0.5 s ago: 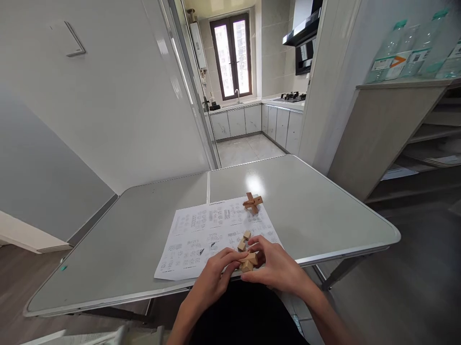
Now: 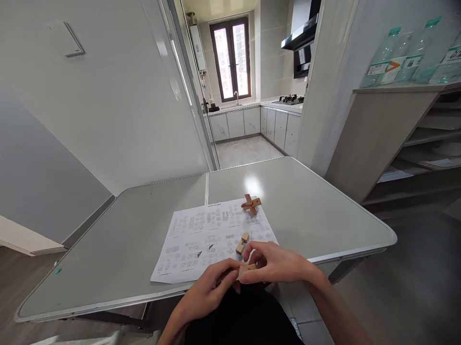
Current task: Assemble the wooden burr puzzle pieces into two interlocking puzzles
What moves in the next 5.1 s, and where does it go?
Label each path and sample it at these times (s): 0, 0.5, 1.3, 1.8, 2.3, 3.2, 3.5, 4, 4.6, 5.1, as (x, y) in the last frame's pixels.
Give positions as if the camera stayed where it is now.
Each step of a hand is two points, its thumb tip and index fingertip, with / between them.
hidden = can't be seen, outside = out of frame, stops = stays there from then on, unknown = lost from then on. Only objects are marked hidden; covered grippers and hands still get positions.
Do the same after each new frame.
light wooden burr puzzle assembly: (241, 273) (235, 258) (222, 251) (220, 250) (225, 255) (217, 252) (222, 256) (232, 262) (241, 271) (243, 271)
light notched wooden puzzle piece: (248, 270) (236, 249) (221, 249) (220, 247) (224, 249) (217, 248) (220, 249) (230, 256) hidden hidden
light notched wooden puzzle piece: (242, 243) (242, 243) (242, 243) (242, 243) (242, 243) (239, 251) (236, 261) (239, 268) (245, 275) hidden
left hand: (240, 271)/(252, 273) (232, 259)/(242, 254) (221, 258)/(225, 251) (218, 256)/(222, 253) (222, 262)/(225, 249) (215, 259)/(219, 253) (219, 262)/(222, 246) (227, 264)/(231, 247) (235, 269)/(243, 255) (240, 269)/(248, 259)
right hand: (243, 278)/(246, 267) (241, 252)/(236, 249) (246, 238)/(243, 238) (237, 253)/(231, 239) (235, 253)/(230, 250) (236, 267)/(237, 240) (239, 277)/(231, 248) (242, 283)/(234, 266) (252, 294)/(238, 263) (247, 279)/(238, 257)

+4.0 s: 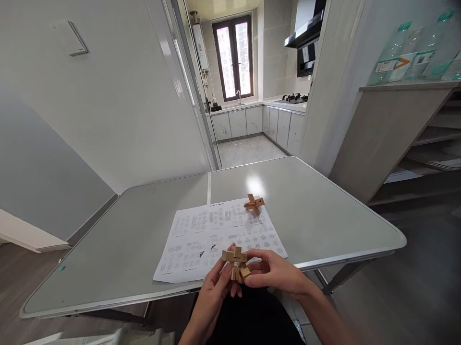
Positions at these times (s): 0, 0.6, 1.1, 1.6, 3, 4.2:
light wooden burr puzzle assembly: (235, 263) (244, 272) (246, 271) (232, 260) (254, 223) (261, 221)
left hand: (230, 264)/(234, 247) (239, 270)/(246, 255) (243, 270)/(251, 259) (225, 262)/(232, 251) (219, 257)/(223, 251) (207, 253)/(211, 251)
right hand: (246, 284)/(237, 266) (255, 295)/(241, 263) (251, 280)/(241, 258) (245, 261)/(239, 253) (261, 226)/(262, 231) (262, 236)/(266, 239)

